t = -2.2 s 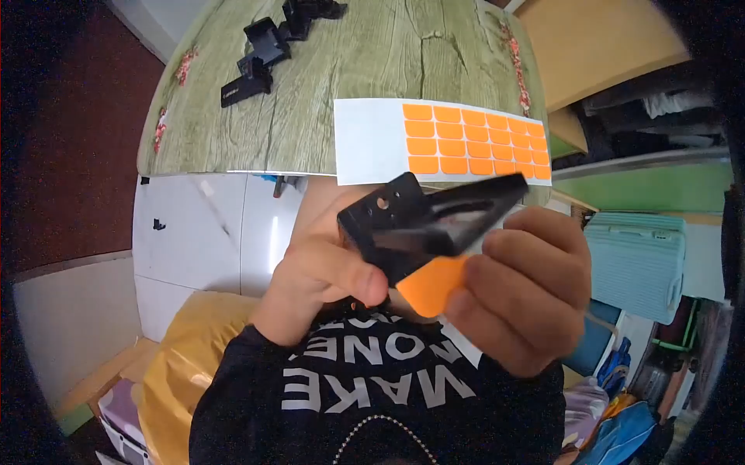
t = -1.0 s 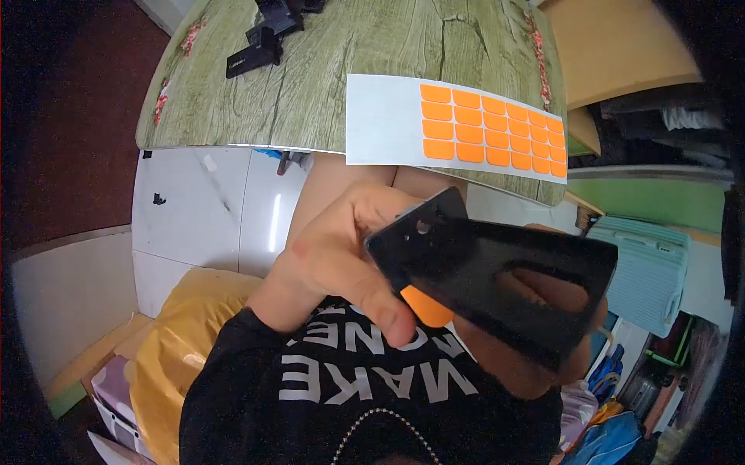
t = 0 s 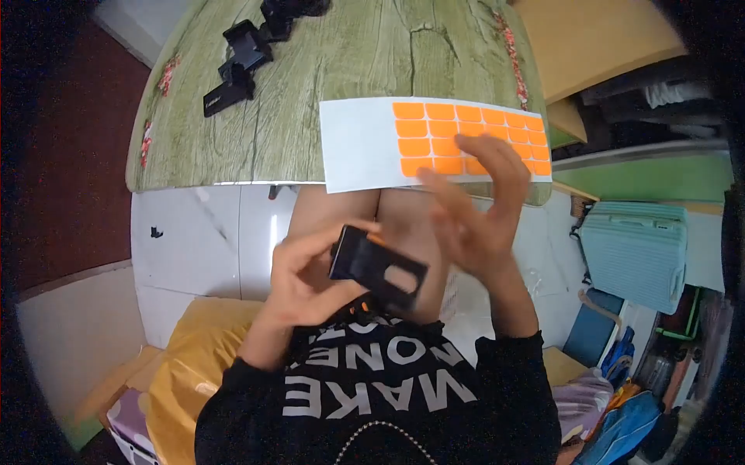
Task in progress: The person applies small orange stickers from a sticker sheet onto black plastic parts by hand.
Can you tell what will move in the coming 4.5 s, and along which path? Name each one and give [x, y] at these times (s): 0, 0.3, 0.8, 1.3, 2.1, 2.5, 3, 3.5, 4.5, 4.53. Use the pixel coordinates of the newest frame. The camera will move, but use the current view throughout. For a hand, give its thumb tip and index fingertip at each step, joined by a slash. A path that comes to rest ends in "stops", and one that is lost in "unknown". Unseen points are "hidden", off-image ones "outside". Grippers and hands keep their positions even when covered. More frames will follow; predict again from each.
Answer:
black plastic bracket: [312, 6] [312, 6] [312, 6] [313, 1] [436, 244] [436, 234] [461, 252] [475, 259] [405, 234] [402, 231]
small orange sticker: [416, 166] [416, 166] [411, 158] outside [505, 324] [437, 300] [436, 289] [439, 290] [385, 262] [384, 258]
left hand: [373, 299]/[375, 241] [357, 277]/[375, 240] [381, 222]/[392, 173] [362, 224]/[350, 171] [380, 261]/[428, 194] [366, 268]/[435, 195] [379, 303]/[441, 211] [396, 310]/[443, 212] [374, 279]/[375, 211] [373, 276]/[371, 212]
right hand: [421, 206]/[425, 169] [436, 176]/[429, 162] [444, 162]/[431, 150] outside [500, 308]/[490, 258] [461, 287]/[457, 282] [450, 300]/[461, 297] [456, 282]/[457, 288] [435, 229]/[420, 204] [438, 209]/[425, 186]

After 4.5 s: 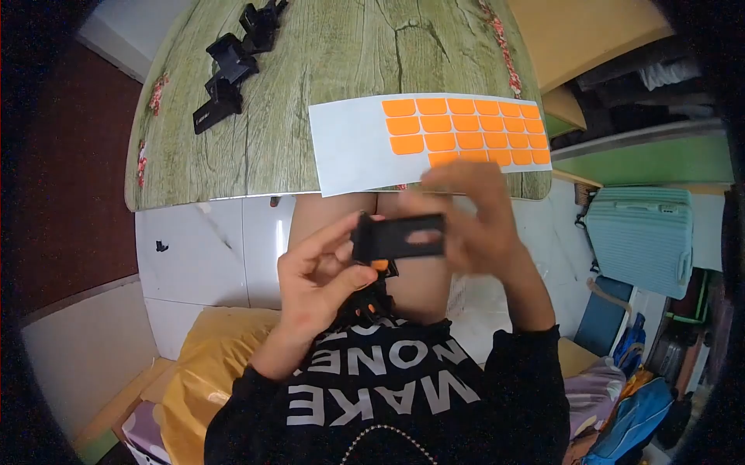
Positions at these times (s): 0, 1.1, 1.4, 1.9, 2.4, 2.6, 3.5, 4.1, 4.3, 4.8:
black plastic bracket: [396, 237] [358, 273] [358, 273] hidden hidden hidden hidden hidden hidden hidden
black plastic bracket: [256, 29] [255, 32] [334, 35] [425, 241] [463, 281] [469, 289] [481, 295] [481, 293] [461, 276] [381, 245]
small orange sticker: [406, 144] [248, 27] outside [449, 298] [426, 330] [425, 333] [439, 332] [437, 327] [420, 310] hidden
left hand: [370, 284]/[365, 219] [338, 238]/[298, 193] [264, 146]/[356, 153] [374, 309]/[421, 191] [402, 352]/[439, 225] [401, 344]/[443, 237] [404, 345]/[453, 237] [405, 342]/[449, 233] [400, 329]/[430, 217] [362, 267]/[357, 214]
right hand: [433, 212]/[417, 189] [264, 11]/[252, 18] outside [458, 324]/[466, 307] [455, 310]/[459, 322] [455, 315]/[450, 339] [466, 324]/[484, 305] [475, 358]/[469, 364] [439, 312]/[418, 314] [440, 142]/[431, 118]

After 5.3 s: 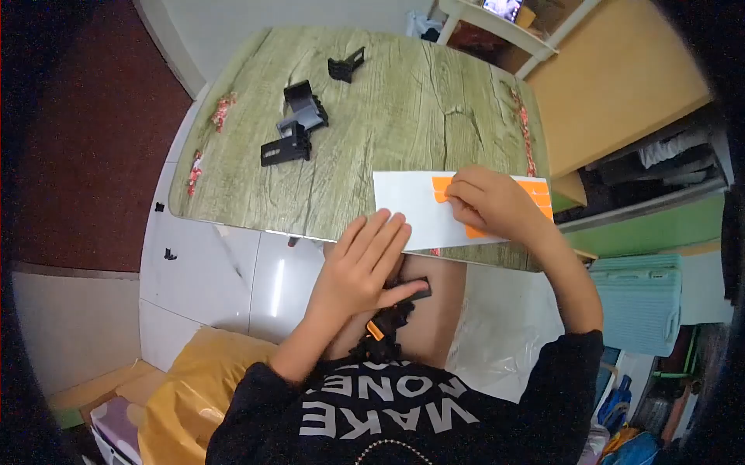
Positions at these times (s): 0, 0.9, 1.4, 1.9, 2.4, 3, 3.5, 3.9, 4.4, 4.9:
black plastic bracket: [346, 65] [389, 224] [389, 237] [435, 317] [446, 356] [423, 348] [412, 303] [418, 279] stops
black plastic bracket: [305, 105] [305, 105] [305, 105] [305, 105] [305, 105] [305, 105] [305, 105] [305, 105] [300, 102] [409, 157]
small orange sticker: [443, 196] [473, 353] [492, 351] [427, 356] [417, 377] hidden hidden hidden hidden hidden
small orange sticker: [441, 183] [441, 183] [441, 183] [441, 183] [441, 183] [441, 183] [441, 183] [434, 183] [327, 128] [507, 141]
left hand: [421, 284]/[410, 234] [352, 269]/[440, 288] [381, 304]/[425, 248] [390, 382]/[438, 289] [390, 393]/[446, 306] [392, 387]/[431, 305] [396, 338]/[399, 295] [426, 295]/[410, 248] [424, 281]/[410, 230] [394, 249]/[381, 206]
right hand: [459, 198]/[459, 193] [477, 312]/[423, 280] [492, 338]/[475, 316] [443, 351]/[446, 352] [445, 359]/[443, 374] [429, 350]/[430, 352] [457, 217]/[451, 200] [448, 191]/[438, 178] [341, 107]/[329, 108] [494, 164]/[449, 184]

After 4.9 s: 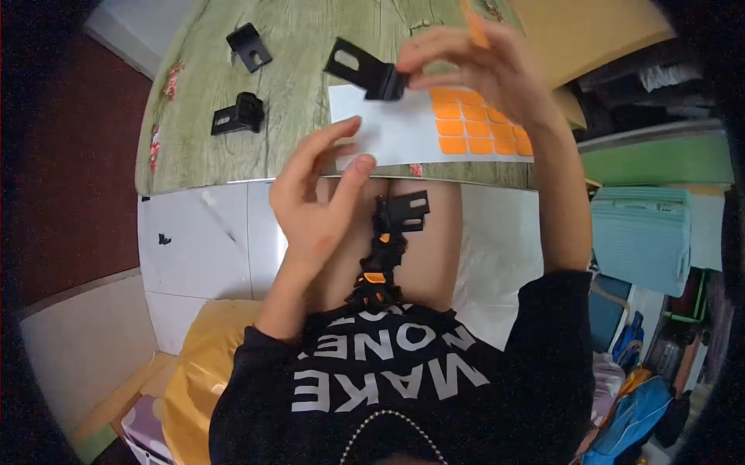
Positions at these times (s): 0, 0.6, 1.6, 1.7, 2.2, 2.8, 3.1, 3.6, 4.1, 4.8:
black plastic bracket: [367, 70] [368, 161] [440, 230] [432, 215] [432, 227] [475, 245] [480, 251] [480, 259] [480, 260] [429, 306]
small orange sticker: [475, 26] [542, 176] [435, 259] [463, 245] [509, 253] [482, 275] [473, 282] [474, 285] [472, 286] hidden
left hand: [363, 174]/[340, 127] [328, 215]/[403, 160] [477, 263]/[496, 218] [483, 246]/[479, 210] [461, 238]/[456, 201] [452, 260]/[469, 261] [474, 276]/[494, 257] [470, 278]/[484, 268] [472, 284]/[484, 265] [405, 334]/[408, 295]
right hand: [464, 54]/[414, 87] [559, 181]/[548, 162] [439, 261]/[438, 267] [463, 248]/[463, 246] [504, 267]/[515, 262] [481, 281]/[486, 281] [474, 282]/[477, 285] [472, 275]/[480, 282] [469, 282]/[481, 288] [425, 337]/[424, 286]

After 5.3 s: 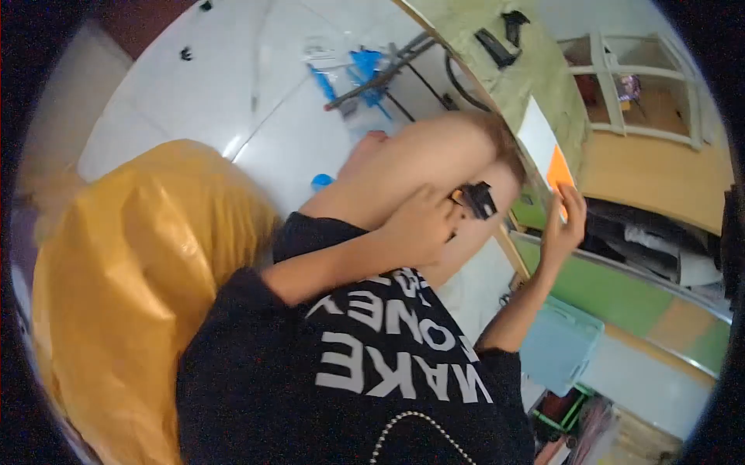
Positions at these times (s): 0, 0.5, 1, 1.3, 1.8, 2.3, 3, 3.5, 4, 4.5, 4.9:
black plastic bracket: [497, 48] [497, 48] [497, 48] [497, 48] [497, 48] [483, 154] [516, 189] [525, 218] [547, 249] [543, 257] [535, 236]
small orange sticker: [578, 190] [578, 190] [578, 190] [563, 182] [614, 247] [587, 250] [616, 249] [602, 222] [586, 224] [591, 221] [588, 212]
left hand: [441, 246]/[459, 211] [518, 178]/[536, 162] [519, 178]/[540, 168] [524, 179]/[546, 170] [564, 134]/[583, 97] [553, 160]/[559, 135] [560, 164]/[566, 204] [582, 201]/[572, 197] [574, 214]/[572, 205] [590, 212]/[563, 204] [589, 210]/[563, 193]
right hand: [555, 194]/[558, 184] [548, 189]/[553, 181] [553, 187]/[556, 181] [557, 189]/[561, 185] [607, 234]/[608, 228] [561, 234]/[572, 211] [594, 252]/[594, 222] [584, 234]/[595, 225] [565, 238]/[588, 224] [557, 235]/[578, 219] [560, 241]/[577, 225]

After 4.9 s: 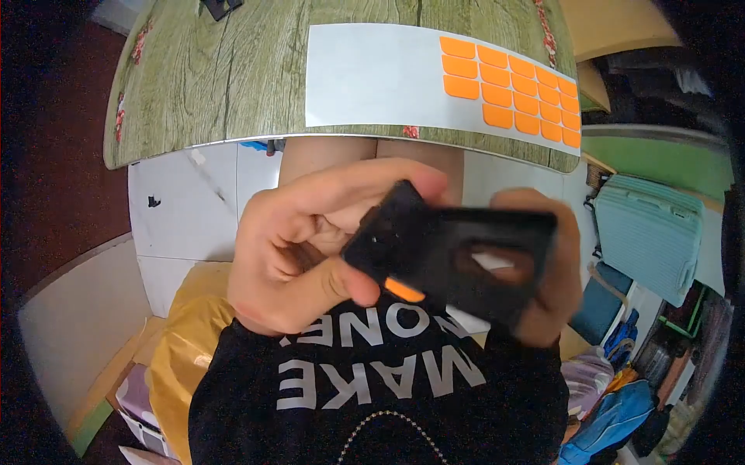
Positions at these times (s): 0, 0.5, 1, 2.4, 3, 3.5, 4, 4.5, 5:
black plastic bracket: [448, 256] [403, 224] [370, 179] hidden hidden hidden hidden hidden hidden
black plastic bracket: [220, 7] [220, 7] [220, 7] [220, 7] [361, 95] [388, 167] [397, 191] [409, 226] [403, 228]
small orange sticker: [404, 289] [428, 232] [394, 218] hidden hidden hidden hidden hidden hidden
small orange sticker: [461, 87] [461, 87] [461, 87] [491, 123] [390, 157] [438, 109] [375, 259] [357, 255] [350, 253]
left hand: [392, 291]/[418, 180] [385, 291]/[385, 148] [376, 248]/[400, 159] unknown
right hand: [429, 313]/[441, 283] [406, 250]/[428, 213] [423, 191]/[420, 177] [559, 107]/[546, 102] [419, 170]/[402, 167] [520, 146]/[494, 114] [404, 303]/[403, 319] [416, 266]/[408, 307] [399, 267]/[396, 305]

